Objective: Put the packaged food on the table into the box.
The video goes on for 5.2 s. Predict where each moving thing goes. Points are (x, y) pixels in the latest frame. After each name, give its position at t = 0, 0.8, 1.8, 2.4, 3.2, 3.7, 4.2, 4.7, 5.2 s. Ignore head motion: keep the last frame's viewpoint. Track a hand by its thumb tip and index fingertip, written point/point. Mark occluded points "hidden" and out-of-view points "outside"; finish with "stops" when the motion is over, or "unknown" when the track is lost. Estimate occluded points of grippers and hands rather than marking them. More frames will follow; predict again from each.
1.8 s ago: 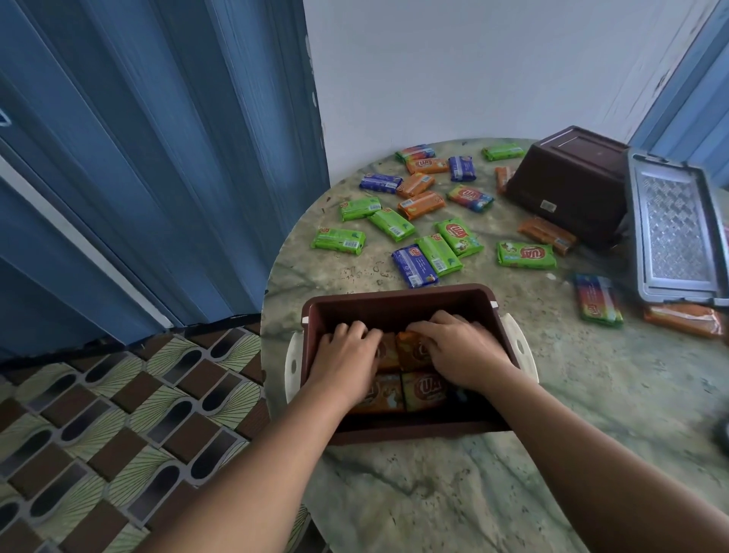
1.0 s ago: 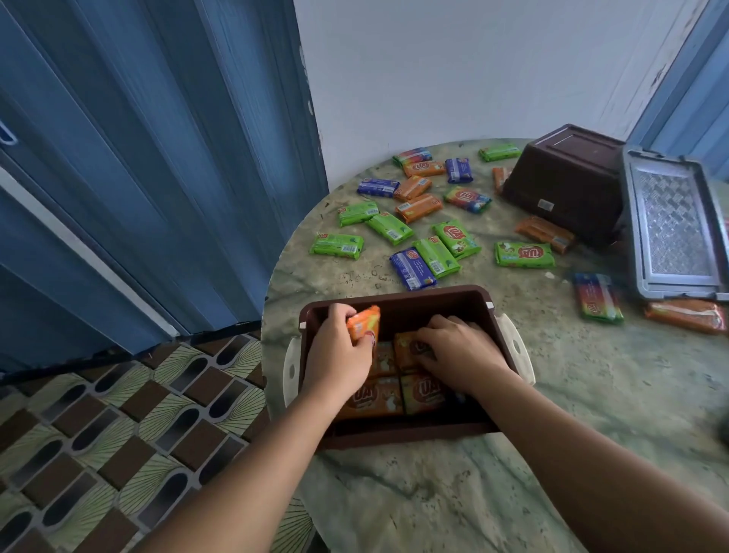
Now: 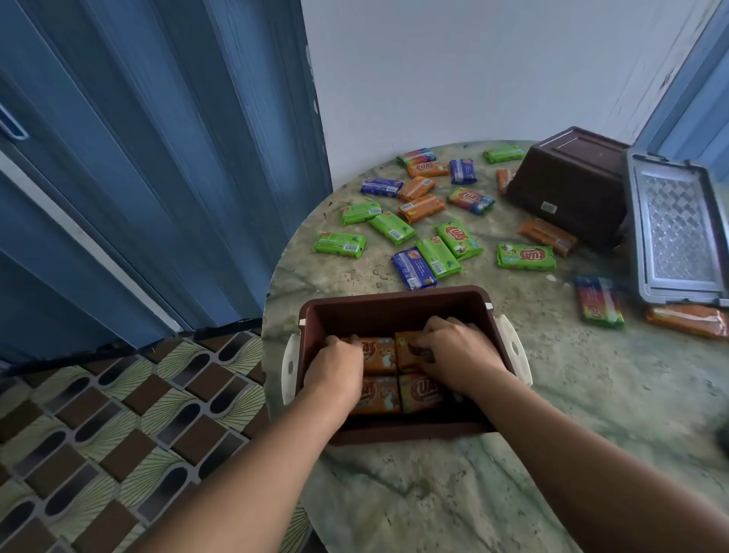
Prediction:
brown plastic box with white handles: (401, 365) (404, 368) (349, 310) stops
orange snack packet: (364, 355) (335, 290) stops
orange snack packet: (421, 349) (402, 313) stops
green snack packet: (341, 243) (341, 243) (341, 243) (341, 243) (345, 244) (348, 203) (333, 251) (323, 305) (325, 298)
blue snack packet: (413, 268) (413, 268) (413, 268) (413, 268) (413, 272) (396, 230) (385, 273) (374, 342) (378, 343)
left hand: (337, 371)/(353, 328) (349, 317)/(318, 305) (329, 260)/(316, 237) (340, 218)/(338, 222) (339, 261)/(349, 237) (354, 228)/(349, 194) (343, 274)/(335, 230) (323, 332)/(339, 295) (330, 310)/(340, 287)
right hand: (415, 358)/(408, 343) (426, 303)/(430, 286) (391, 269)/(402, 255) (389, 235)/(399, 246) (408, 272)/(427, 250) (372, 236)/(393, 212) (361, 288)/(379, 249) (363, 357)/(370, 317) (361, 356)/(371, 314)

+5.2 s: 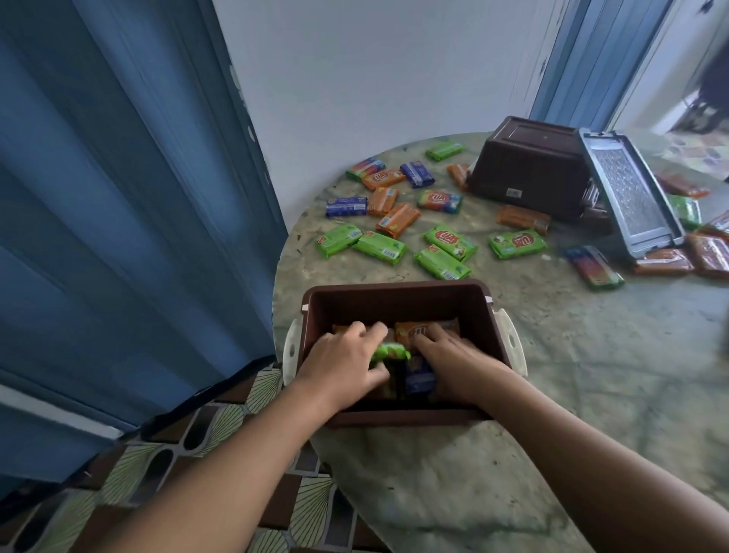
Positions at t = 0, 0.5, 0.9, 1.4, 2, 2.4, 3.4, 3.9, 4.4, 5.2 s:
brown plastic box with white handles: (399, 353) (399, 353) (399, 353) (399, 353) (399, 353) (399, 353) (404, 353) (385, 321) (376, 296) (371, 292)
green snack packet: (379, 351) (362, 372) (362, 377) (366, 380) (367, 379) (367, 380) (337, 311) stops
blue snack packet: (424, 375) (420, 368) (417, 369) (417, 368) (422, 373) (422, 376) (410, 357) stops
left hand: (386, 362)/(382, 332) (373, 353)/(375, 342) (373, 356)/(377, 343) (362, 398)/(381, 353) (364, 383)/(376, 350) (376, 387)/(382, 353) (348, 300)/(324, 287) (341, 269)/(323, 256) (346, 245)/(331, 231) (392, 228)/(386, 223)
right hand: (427, 399)/(416, 348) (420, 397)/(416, 350) (416, 385)/(404, 357) (418, 359)/(407, 350) (422, 342)/(407, 338) (420, 396)/(401, 353) (432, 301)/(433, 278) (421, 275)/(422, 257) (415, 260)/(422, 242) (431, 235)/(434, 237)

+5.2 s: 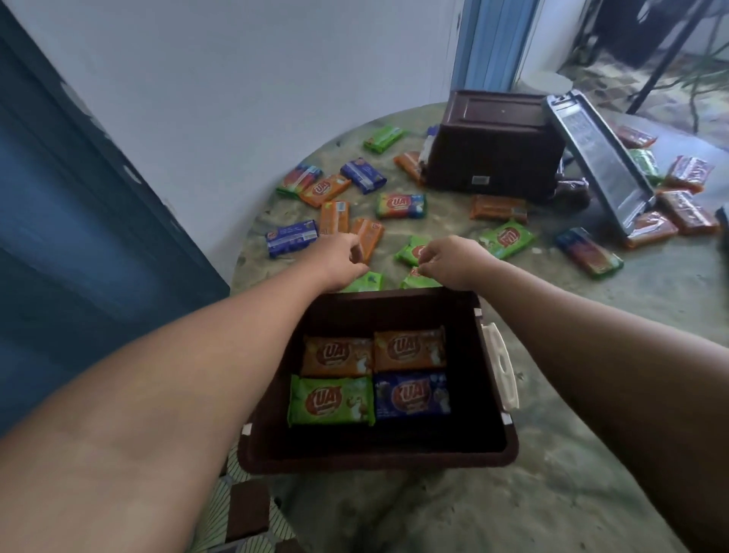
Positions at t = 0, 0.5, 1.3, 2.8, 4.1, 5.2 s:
green snack packet: (362, 283) (363, 284) (355, 236) (342, 351) stops
green snack packet: (419, 280) (425, 287) (404, 242) (402, 350) (397, 335) (401, 342)
left hand: (368, 267)/(359, 262) (356, 288)/(366, 267) (374, 260)/(353, 215) (337, 368)/(343, 332) (339, 359)/(351, 335) (333, 360)/(350, 334)
right hand: (420, 267)/(421, 265) (432, 286)/(437, 272) (394, 268)/(417, 228) (398, 379)/(390, 320) (402, 345)/(402, 330) (404, 358)/(399, 317)

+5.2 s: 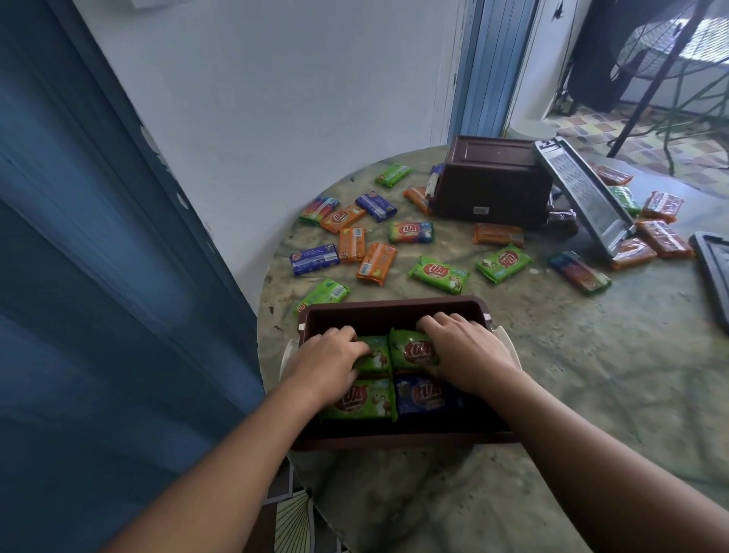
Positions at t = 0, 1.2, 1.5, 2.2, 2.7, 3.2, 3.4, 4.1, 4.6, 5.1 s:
green snack packet: (323, 295) (323, 295) (323, 295) (323, 295) (329, 296) (352, 258) (354, 248) (375, 317) (360, 370) (363, 380)
green snack packet: (440, 274) (440, 274) (440, 274) (440, 274) (426, 274) (434, 284) (424, 265) (427, 312) (426, 377) (426, 380)
left hand: (359, 363)/(374, 340) (355, 309)/(338, 302) (354, 304)/(338, 297) (353, 257)/(337, 268) (343, 305)/(323, 274) (369, 275)/(346, 242) (370, 263)/(350, 227) (399, 341)/(383, 285) (378, 395)/(365, 352) (382, 403)/(377, 354)
right hand: (423, 360)/(417, 324) (419, 306)/(420, 298) (418, 302)/(420, 294) (394, 270)/(410, 288) (408, 286)/(414, 257) (423, 290)/(433, 270) (406, 282)/(419, 250) (417, 347)/(416, 285) (425, 400)/(403, 342) (421, 392)/(407, 348)

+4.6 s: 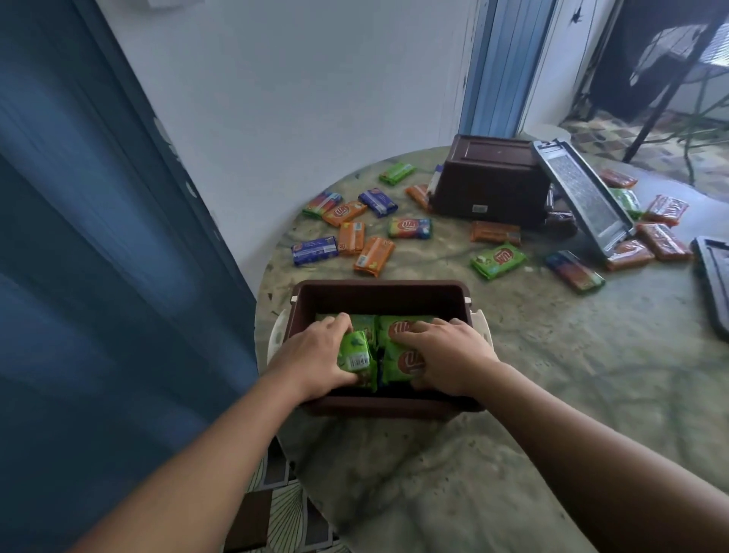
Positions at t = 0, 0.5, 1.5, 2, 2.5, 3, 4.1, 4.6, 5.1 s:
brown plastic box with white handles: (382, 348) (382, 348) (382, 348) (382, 348) (382, 348) (379, 346) (365, 305) stops
green snack packet: (345, 351) (350, 361) (352, 368) (353, 366) (353, 366) (338, 339) stops
green snack packet: (410, 363) (411, 366) (411, 367) (410, 368) (410, 366) (392, 324) stops
left hand: (362, 376)/(351, 334) (365, 384)/(364, 338) (364, 369)/(366, 330) (354, 383)/(362, 334) (356, 380)/(363, 330) (342, 307)/(327, 274) (323, 266)/(313, 252) (331, 223)/(325, 227) (324, 263)/(319, 242)
right hand: (406, 383)/(389, 327) (403, 375)/(393, 334) (398, 381)/(396, 334) (402, 377)/(397, 340) (392, 371)/(391, 331) (415, 308)/(411, 265) (399, 264)/(393, 243) (371, 229)/(368, 227) (378, 262)/(355, 241)

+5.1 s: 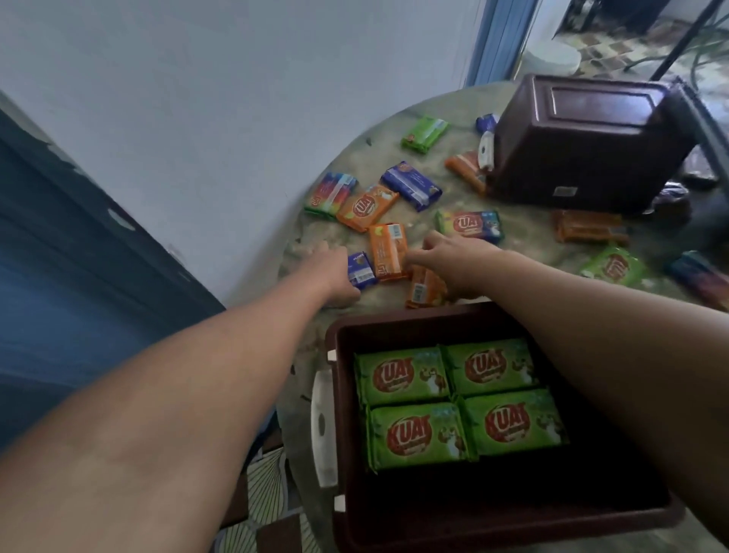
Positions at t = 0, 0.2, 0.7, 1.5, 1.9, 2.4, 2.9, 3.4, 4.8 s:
blue snack packet: (351, 273) (351, 272) (358, 251) (432, 390) (418, 393) (430, 380) (429, 384) (422, 383) (421, 382)
orange snack packet: (427, 286) (427, 289) (428, 265) (489, 352) (478, 356) (483, 356) (483, 358) (482, 357) (486, 337)
left hand: (357, 297)/(340, 260) (362, 297)/(342, 256) (381, 272)/(346, 235) (447, 415)/(424, 344) (432, 408)/(415, 334) (450, 393)/(427, 346) (438, 366)/(433, 330) (431, 393)/(422, 340) (428, 387)/(423, 343)
right hand: (444, 295)/(401, 262) (449, 300)/(404, 263) (429, 299)/(436, 252) (510, 415)/(502, 337) (498, 406)/(484, 338) (498, 408)/(487, 340) (497, 407)/(489, 342) (497, 404)/(490, 342) (514, 373)/(528, 356)

